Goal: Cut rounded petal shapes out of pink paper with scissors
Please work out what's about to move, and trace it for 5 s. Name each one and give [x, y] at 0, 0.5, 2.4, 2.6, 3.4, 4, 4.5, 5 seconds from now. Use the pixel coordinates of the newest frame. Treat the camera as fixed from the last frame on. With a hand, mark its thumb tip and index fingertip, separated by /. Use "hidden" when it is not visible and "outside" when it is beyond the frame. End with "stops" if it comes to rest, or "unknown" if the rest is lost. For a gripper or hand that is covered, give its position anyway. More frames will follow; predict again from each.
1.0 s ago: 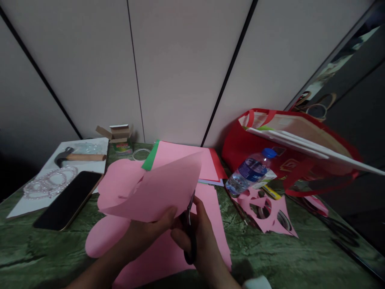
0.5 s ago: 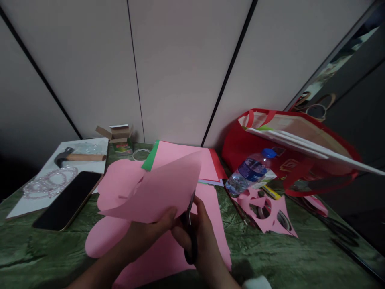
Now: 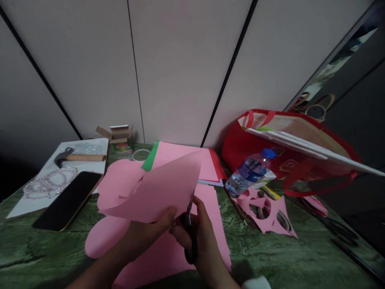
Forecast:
left hand: [171, 208]/[170, 212] [170, 206]/[170, 218] [177, 205]/[177, 217] [176, 206]/[175, 213] [173, 205]/[174, 210] [171, 204]/[171, 211] [172, 203]/[173, 210] [175, 206]/[177, 219]

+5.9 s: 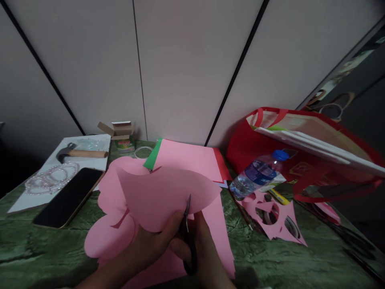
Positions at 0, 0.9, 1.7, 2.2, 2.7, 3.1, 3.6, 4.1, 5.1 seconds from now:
left hand: [177, 211]/[176, 221] [176, 211]/[180, 225] [176, 209]/[177, 237] [173, 209]/[173, 226] [174, 204]/[172, 222] [177, 210]/[178, 221] [178, 210]/[180, 227] [177, 209]/[179, 216] [175, 210]/[180, 211]
right hand: [170, 238]/[172, 202] [169, 225]/[171, 210] [166, 226]/[174, 212] [164, 229]/[174, 210] [163, 236]/[179, 202] [167, 240]/[182, 202] [164, 241]/[178, 214] unknown

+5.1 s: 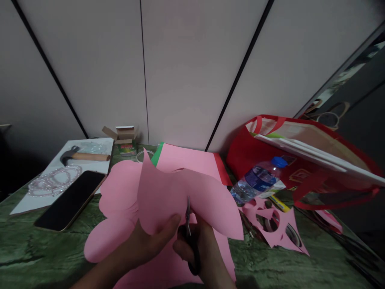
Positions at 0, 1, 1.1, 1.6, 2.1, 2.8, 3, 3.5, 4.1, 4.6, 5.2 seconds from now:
left hand: [177, 214]/[182, 215] [177, 207]/[177, 221] [175, 209]/[172, 220] [181, 212]/[177, 225] [181, 211]/[178, 218] [179, 212]/[175, 216] [180, 211]/[175, 216] [178, 211]/[173, 213] [178, 212]/[173, 214] [173, 210]/[168, 217] [179, 206]/[169, 219]
right hand: [167, 242]/[181, 212] [176, 239]/[176, 225] [175, 239]/[174, 230] [179, 243]/[178, 233] [174, 245]/[179, 230] [176, 239]/[177, 233] [176, 239]/[178, 234] [175, 237]/[180, 234] [177, 237]/[181, 235] [178, 237]/[181, 236] [172, 236]/[178, 231]

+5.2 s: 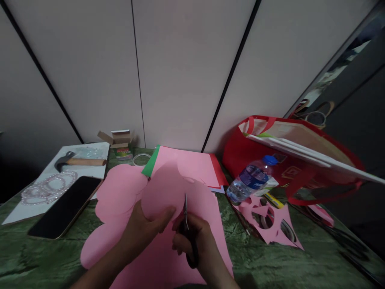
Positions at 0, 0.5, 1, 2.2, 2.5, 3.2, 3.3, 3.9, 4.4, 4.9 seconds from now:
left hand: [174, 208]/[166, 221] [176, 212]/[166, 223] [175, 213]/[167, 222] [173, 213]/[164, 227] [173, 208]/[166, 226] [176, 214]/[169, 213] [175, 214]/[169, 213] [175, 215]/[168, 219] [172, 215]/[166, 220] [170, 208]/[162, 220]

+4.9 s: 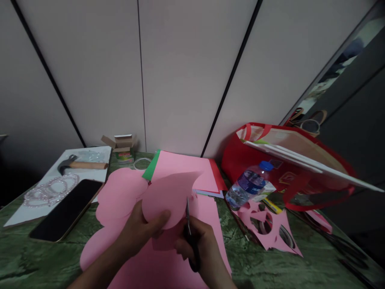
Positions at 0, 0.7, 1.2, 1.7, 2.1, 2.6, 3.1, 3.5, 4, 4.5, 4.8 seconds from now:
left hand: [171, 210]/[164, 222] [176, 217]/[169, 222] [179, 218]/[171, 226] [177, 218]/[171, 216] [176, 217]/[172, 207] [174, 216]/[172, 207] [172, 216]/[172, 211] [170, 215]/[170, 212] [169, 205]/[160, 220] [180, 213]/[168, 238] [181, 212]/[180, 224]
right hand: [170, 241]/[179, 240] [169, 245]/[176, 233] [169, 246]/[177, 232] [170, 241]/[177, 233] [171, 241]/[177, 234] [171, 240]/[176, 232] [171, 240]/[180, 237] [170, 242]/[179, 238] [170, 239]/[180, 238] [172, 231]/[178, 228] [173, 233]/[179, 223]

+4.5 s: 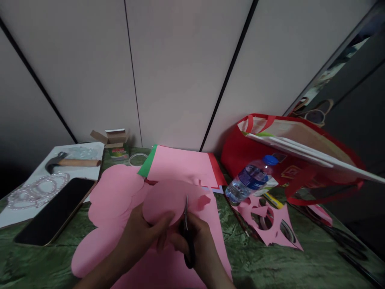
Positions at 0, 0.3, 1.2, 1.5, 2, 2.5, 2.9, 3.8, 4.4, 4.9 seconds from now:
left hand: [176, 215]/[162, 245] [177, 214]/[175, 228] [176, 218]/[174, 227] [175, 218]/[170, 228] [174, 219]/[166, 232] [173, 218]/[169, 223] [172, 216]/[166, 222] [175, 217]/[168, 231] [178, 222]/[177, 228] [175, 221]/[172, 225]

